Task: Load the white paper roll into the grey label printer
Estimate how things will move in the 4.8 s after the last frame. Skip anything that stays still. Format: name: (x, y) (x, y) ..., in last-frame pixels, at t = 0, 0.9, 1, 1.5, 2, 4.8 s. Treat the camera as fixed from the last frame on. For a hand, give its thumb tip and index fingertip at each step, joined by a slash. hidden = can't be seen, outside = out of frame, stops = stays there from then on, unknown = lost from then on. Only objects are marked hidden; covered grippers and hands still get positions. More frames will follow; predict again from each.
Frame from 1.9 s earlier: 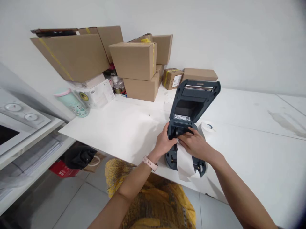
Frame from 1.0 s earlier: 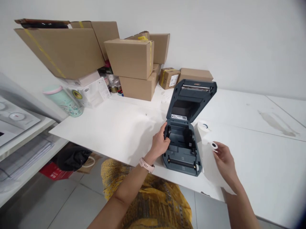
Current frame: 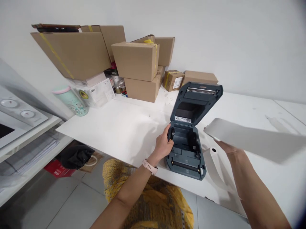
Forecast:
large wide white paper roll: (198, 132) (178, 135) (178, 134) (180, 137) (182, 138) hidden
left hand: (170, 141)/(170, 124) (169, 140)/(170, 124) (169, 140)/(170, 125) (170, 140)/(171, 126) (171, 139)/(170, 126) (173, 156)/(178, 154)

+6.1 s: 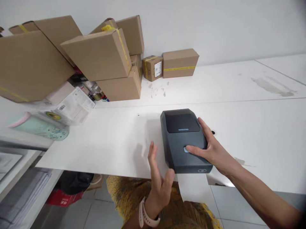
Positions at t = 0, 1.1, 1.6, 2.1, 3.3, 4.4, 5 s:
grey label printer: (185, 140) (187, 141) (180, 122) (181, 119) (180, 116) (182, 124) (183, 124)
small narrow white paper roll: (212, 134) (212, 134) (212, 134) (212, 134) hidden hidden (215, 139)
large wide white paper roll: hidden hidden (179, 133) (179, 133) (176, 132) hidden (201, 119)
right hand: (186, 143)/(198, 118) (213, 131)/(202, 116) (223, 50)/(192, 70) (218, 52)/(199, 63) (179, 137)/(164, 121) unknown

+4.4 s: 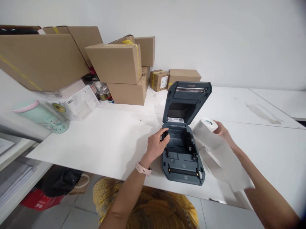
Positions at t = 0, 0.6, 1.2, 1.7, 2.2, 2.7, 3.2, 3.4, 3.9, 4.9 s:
small narrow white paper roll: hidden (211, 153) (210, 146) (177, 148) (179, 152) (177, 145) (178, 147) stops
left hand: (169, 135)/(169, 130) (169, 135)/(170, 130) (169, 135)/(169, 130) (172, 137)/(172, 131) (176, 144)/(174, 130) (170, 145)/(174, 130) (170, 145)/(174, 130) (170, 144)/(174, 130) (171, 144)/(175, 129) (173, 142)/(173, 128)

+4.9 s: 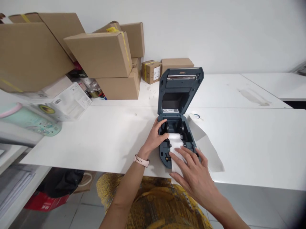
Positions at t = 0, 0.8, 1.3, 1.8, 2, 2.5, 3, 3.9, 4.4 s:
grey label printer: (176, 118) (180, 122) (181, 143) (180, 139) (180, 139) (180, 140) (180, 141) (179, 138) (184, 136)
left hand: (169, 133)/(168, 119) (179, 169)/(152, 142) (175, 178)/(151, 149) (173, 151)/(159, 134) (175, 154)/(161, 134) (172, 162)/(157, 144) (191, 171)/(189, 185) (178, 178)/(184, 200) (161, 155)/(159, 136)
right hand: (172, 170)/(170, 156) (204, 56)/(184, 68) (193, 169)/(183, 154) (190, 149)/(196, 134) (190, 151)/(193, 135) (191, 152)/(196, 134) (192, 153)/(188, 146) (189, 154)/(182, 149) unknown

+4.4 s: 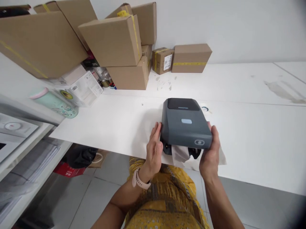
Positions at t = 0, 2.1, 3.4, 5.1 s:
grey label printer: (185, 124) (181, 112) hidden hidden
small narrow white paper roll: hidden (221, 131) hidden (214, 132)
large wide white paper roll: (205, 111) (205, 111) (176, 118) (176, 121)
left hand: (159, 139)/(160, 123) (166, 125)/(164, 108) unknown

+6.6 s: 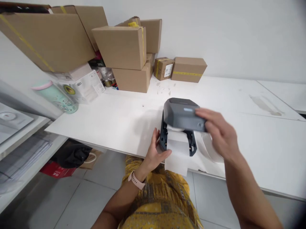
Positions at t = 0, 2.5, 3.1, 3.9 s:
grey label printer: (181, 122) (179, 130) (179, 127) (180, 130)
right hand: (205, 122)/(194, 114) (189, 142)/(181, 138) (186, 137)/(180, 138) (200, 150)/(200, 136)

